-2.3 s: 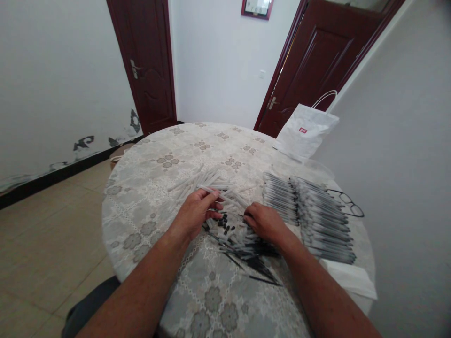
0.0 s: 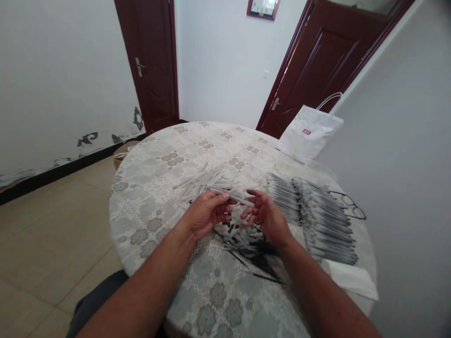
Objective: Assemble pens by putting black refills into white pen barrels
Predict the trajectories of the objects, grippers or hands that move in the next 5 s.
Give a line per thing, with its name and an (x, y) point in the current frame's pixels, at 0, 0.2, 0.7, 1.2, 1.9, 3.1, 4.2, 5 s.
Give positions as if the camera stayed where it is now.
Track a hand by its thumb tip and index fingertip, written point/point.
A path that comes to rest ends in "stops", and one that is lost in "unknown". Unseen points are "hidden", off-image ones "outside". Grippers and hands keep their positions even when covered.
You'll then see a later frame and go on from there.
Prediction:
white pen barrel: (230, 195) (217, 187) (216, 186) (210, 186) (221, 193) (227, 195) (226, 199) (230, 199)
small black pen tip: hidden hidden hidden (233, 227) (246, 202) (248, 204) stops
left hand: (230, 197)/(229, 197) (212, 184)/(215, 186) (213, 187)/(214, 187) (213, 186)/(213, 187) (225, 194)/(223, 193) (231, 197)/(227, 197) (233, 199)/(229, 199) (234, 199)/(229, 200)
right hand: (267, 197)/(249, 193) (262, 206)/(260, 205) (269, 230)/(266, 230) (237, 226)/(233, 227) (249, 206)/(249, 203) (250, 204)/(249, 208) (253, 208)/(249, 219) (252, 209)/(251, 211)

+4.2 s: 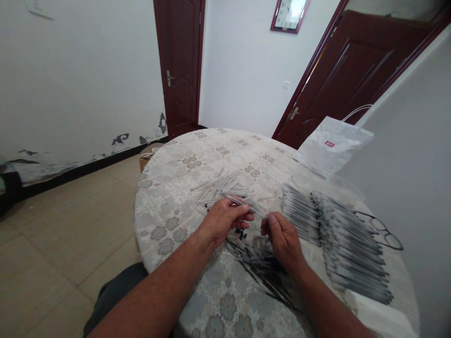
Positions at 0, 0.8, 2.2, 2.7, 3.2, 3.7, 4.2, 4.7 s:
white pen barrel: (243, 206) (247, 206) (263, 201) (253, 208) (247, 208) (247, 209) (245, 210) (256, 216)
left hand: (251, 207)/(245, 207) (252, 207)/(246, 207) (237, 221)/(240, 221) (234, 194)/(232, 196) (233, 193)/(230, 194) (235, 194)/(235, 193) (237, 194)/(237, 193) (246, 208)/(247, 206)
right hand: (270, 218)/(264, 229) (269, 220)/(268, 222) (275, 217)/(271, 211) (268, 222)/(264, 218) (263, 226)/(259, 220) (263, 228)/(256, 220) (258, 223)/(256, 227) (264, 223)/(261, 221)

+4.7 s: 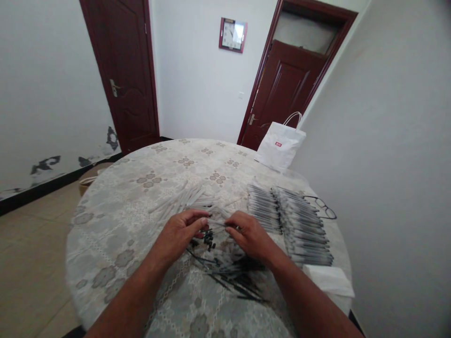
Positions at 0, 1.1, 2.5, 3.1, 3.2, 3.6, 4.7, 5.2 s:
white pen barrel: (221, 224) (260, 192) hidden hidden hidden hidden hidden hidden
pile of black pen refills: (238, 272) (238, 272) (238, 272) (238, 276) (238, 275) (223, 257) (215, 249) (216, 247)
left hand: (208, 219)/(210, 217) (196, 210)/(197, 212) (200, 211)/(200, 215) (196, 209)/(193, 210) (195, 209)/(193, 210) (194, 208)/(193, 209) (192, 207)/(191, 208) (191, 208)/(189, 209)
right hand: (228, 229)/(226, 228) (263, 197)/(261, 198) (246, 232)/(242, 231) (238, 303)/(234, 251) (239, 300)/(234, 256) (227, 276)/(220, 246) (224, 244)/(217, 235) (215, 312)/(211, 306)

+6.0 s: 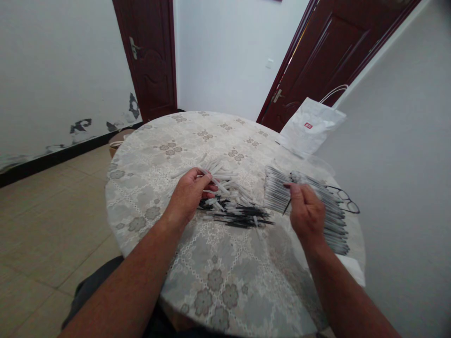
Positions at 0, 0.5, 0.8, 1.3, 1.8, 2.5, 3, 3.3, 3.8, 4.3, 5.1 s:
white pen barrel: (211, 181) (210, 179) (208, 178) (210, 178) (230, 194) (233, 203) (215, 179) (208, 175) (200, 171) (196, 172) (194, 172)
black pen refill: (288, 204) (250, 192) (250, 193) (246, 193) hidden hidden hidden hidden hidden hidden hidden
left hand: (214, 175)/(211, 177) (209, 175)/(204, 171) (210, 174)/(201, 169) (212, 176)/(203, 171) (229, 189)/(227, 190) (235, 201)/(235, 201) (214, 177)/(213, 179) (207, 173)/(206, 176) (202, 171)/(200, 172) stops
right hand: (291, 188)/(284, 186) (267, 194)/(266, 193) (269, 194)/(265, 193) (262, 197)/(259, 194) (249, 207)/(239, 195) (242, 222)/(238, 201) (258, 197)/(255, 193) (252, 204)/(249, 201) (233, 209)/(227, 202) (234, 212)/(232, 214) (231, 209)/(230, 208)

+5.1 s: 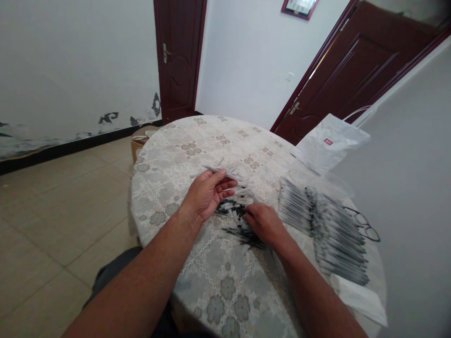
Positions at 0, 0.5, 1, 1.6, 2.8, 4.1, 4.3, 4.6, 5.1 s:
white pen barrel: (221, 175) (227, 178) (229, 178) (230, 180) (240, 186) (245, 191) (244, 190) (245, 193) (245, 194)
left hand: (227, 172)/(226, 175) (232, 176)/(230, 179) (234, 178)/(232, 181) (233, 178)/(232, 181) (244, 184)/(239, 185) (250, 190)/(244, 190) (249, 190)/(243, 190) (252, 193)/(244, 192) (252, 193)/(246, 195)
right hand: (247, 216)/(245, 215) (245, 233)/(242, 231) (250, 241)/(247, 245) (258, 271)/(252, 274) (260, 201)/(259, 199) (272, 201)/(261, 204) (263, 205)/(262, 202) (268, 201)/(258, 215) (267, 203)/(259, 218)

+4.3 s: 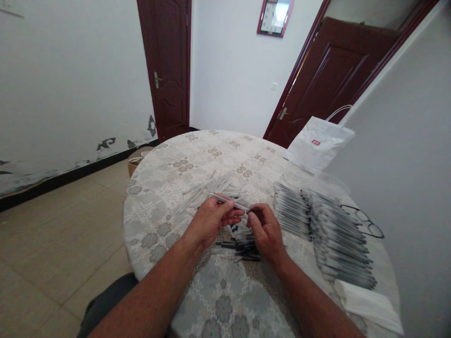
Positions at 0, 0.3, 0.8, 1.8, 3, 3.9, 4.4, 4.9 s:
white pen barrel: (232, 202) (232, 204) (233, 206) (233, 205) (226, 198) (249, 207) (267, 215) (264, 216)
left hand: (235, 201)/(231, 202) (238, 204)/(232, 204) (238, 205)/(233, 207) (237, 205)/(234, 206) (230, 197)/(228, 199) (237, 211)/(239, 207) (230, 232)/(236, 230) (232, 230)/(236, 232)
right hand: (252, 215)/(251, 212) (256, 211)/(249, 226) (255, 213)/(250, 229) (254, 215)/(250, 230) (260, 215)/(258, 217) (260, 223)/(258, 227) (279, 231)/(273, 226) (278, 232)/(272, 227)

